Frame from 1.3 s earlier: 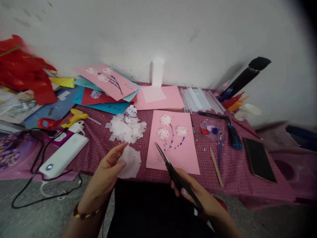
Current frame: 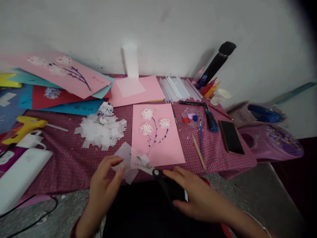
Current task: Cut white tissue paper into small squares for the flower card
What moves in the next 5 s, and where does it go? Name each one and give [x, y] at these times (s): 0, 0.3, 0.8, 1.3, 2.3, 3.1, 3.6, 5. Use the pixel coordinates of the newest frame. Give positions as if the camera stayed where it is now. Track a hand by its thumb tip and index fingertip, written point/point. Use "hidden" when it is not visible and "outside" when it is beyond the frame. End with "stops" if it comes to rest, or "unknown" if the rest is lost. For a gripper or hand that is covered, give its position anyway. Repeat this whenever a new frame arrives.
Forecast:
black-handled scissors: [161, 177] [157, 183] [168, 178] [173, 181] [159, 179] [161, 180] [161, 181] [155, 181]
left hand: [125, 164]/[126, 161] [137, 161]/[135, 166] [108, 135]/[106, 132] [134, 182]/[137, 173] [131, 180]/[135, 178] [133, 181]/[136, 179] [133, 180]/[136, 178] [139, 188]/[142, 185]
right hand: [179, 205]/[163, 173] [180, 208]/[159, 180] [182, 197]/[169, 176] [186, 188]/[173, 183] [164, 191]/[159, 179] [166, 195]/[160, 180] [164, 196]/[160, 184] [155, 194]/[156, 186]

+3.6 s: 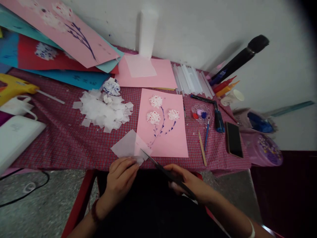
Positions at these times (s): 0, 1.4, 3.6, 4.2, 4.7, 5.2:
black-handled scissors: [164, 171] [158, 171] [168, 159] [174, 155] [127, 139] [118, 124]
white tissue paper sheet: [131, 147] [135, 153] [114, 155] [104, 150] stops
narrow white tissue paper strip: hidden hidden [141, 147] [138, 139] [62, 94] [62, 92]
left hand: [135, 167]/[138, 166] [140, 175]/[144, 173] [125, 138]/[130, 133] [132, 135]/[131, 136] [68, 95]/[52, 98] [40, 89]/[49, 92]
right hand: [169, 187]/[162, 174] [159, 184]/[158, 175] [181, 176]/[171, 175] [188, 177]/[171, 160] [133, 155]/[121, 150] [133, 134]/[120, 137]

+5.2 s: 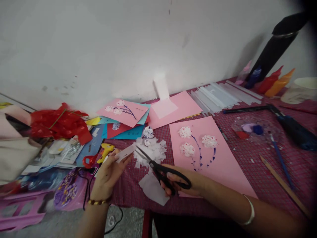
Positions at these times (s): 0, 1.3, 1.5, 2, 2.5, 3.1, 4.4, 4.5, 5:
narrow white tissue paper strip: [126, 153] [132, 151] [136, 154] [139, 157] [139, 154] [135, 152] [144, 158] [144, 157] [138, 153]
left hand: [118, 154]/[121, 154] [130, 151]/[127, 152] [132, 156]/[131, 157] [136, 159]/[134, 161] [136, 154]/[134, 157] [134, 150]/[133, 151] [142, 158]/[140, 159] [143, 158]/[140, 159] [138, 151]/[135, 150]
right hand: [168, 177]/[161, 178] [165, 175]/[162, 180] [165, 176]/[160, 180] [160, 187]/[154, 178] [160, 181]/[157, 177] [165, 172]/[162, 179] [165, 169]/[164, 176] [164, 169]/[164, 176] [163, 175]/[160, 179]

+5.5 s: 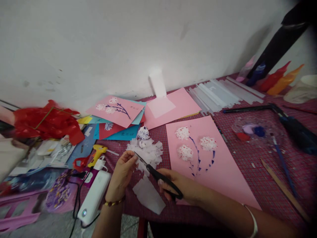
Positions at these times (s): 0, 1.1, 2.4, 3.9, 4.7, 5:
black-handled scissors: [154, 173] [157, 170] [161, 164] [199, 231] outside outside
white tissue paper sheet: [148, 195] [148, 195] hidden [152, 218] [197, 204] [196, 204]
right hand: [156, 182]/[157, 183] [175, 163]/[155, 179] [178, 162]/[158, 170] outside/[194, 225] outside outside

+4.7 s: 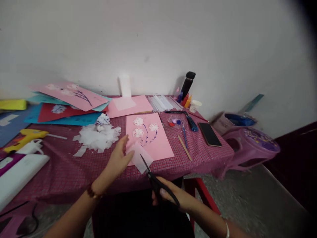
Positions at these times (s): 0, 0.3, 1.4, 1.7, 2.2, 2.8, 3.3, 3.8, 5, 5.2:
black-handled scissors: [153, 179] [154, 179] [167, 190] [169, 194] [166, 191] [166, 191] [165, 187] [162, 187] [159, 182] [157, 179]
white tissue paper sheet: [140, 157] [139, 157] [141, 162] [143, 166] [143, 167] [144, 167] [145, 171] [145, 175] [146, 179] [140, 175]
left hand: [134, 150]/[129, 138] [137, 183]/[138, 183] [148, 177]/[150, 183] [143, 174]/[149, 177] [149, 178]/[148, 179] [151, 177]/[151, 177] [153, 177]/[152, 176] [156, 182]/[156, 181] [151, 180]/[153, 180] [146, 179]/[145, 180]
right hand: [160, 192]/[152, 189] [163, 190]/[154, 189] [179, 204]/[164, 199] [180, 211]/[165, 200] [173, 210]/[163, 196] [173, 208]/[164, 195] [176, 202]/[166, 196] [166, 202]/[162, 195] [163, 191]/[161, 190] [166, 188]/[161, 190]

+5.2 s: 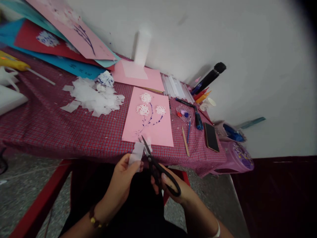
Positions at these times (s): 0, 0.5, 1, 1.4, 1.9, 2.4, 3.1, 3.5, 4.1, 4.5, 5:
black-handled scissors: [153, 163] [137, 128] [117, 99] [118, 97] [118, 99] [116, 102] [116, 103] [116, 105] [115, 100] [111, 103] [112, 99]
white tissue paper sheet: [137, 154] [104, 100] [100, 93] [100, 90] [88, 80] [96, 93] [97, 93] [95, 92] [82, 80] [86, 83] [82, 76]
left hand: [142, 160]/[139, 160] [104, 109]/[105, 105] [97, 94]/[97, 95] [99, 90]/[96, 92] [95, 82]/[91, 87] [100, 87]/[99, 94] [103, 87]/[103, 98] [101, 84]/[101, 94] [88, 82]/[84, 86] [96, 88]/[90, 93] [87, 79]/[84, 82]
right hand: [162, 175]/[152, 174] [151, 139]/[137, 144] [122, 103]/[119, 113] [122, 99]/[120, 111] [123, 102]/[119, 114] [115, 108]/[113, 113] [115, 116]/[116, 113] [114, 112]/[115, 115] [117, 107]/[116, 116] [110, 110]/[111, 113] [119, 104]/[114, 114]

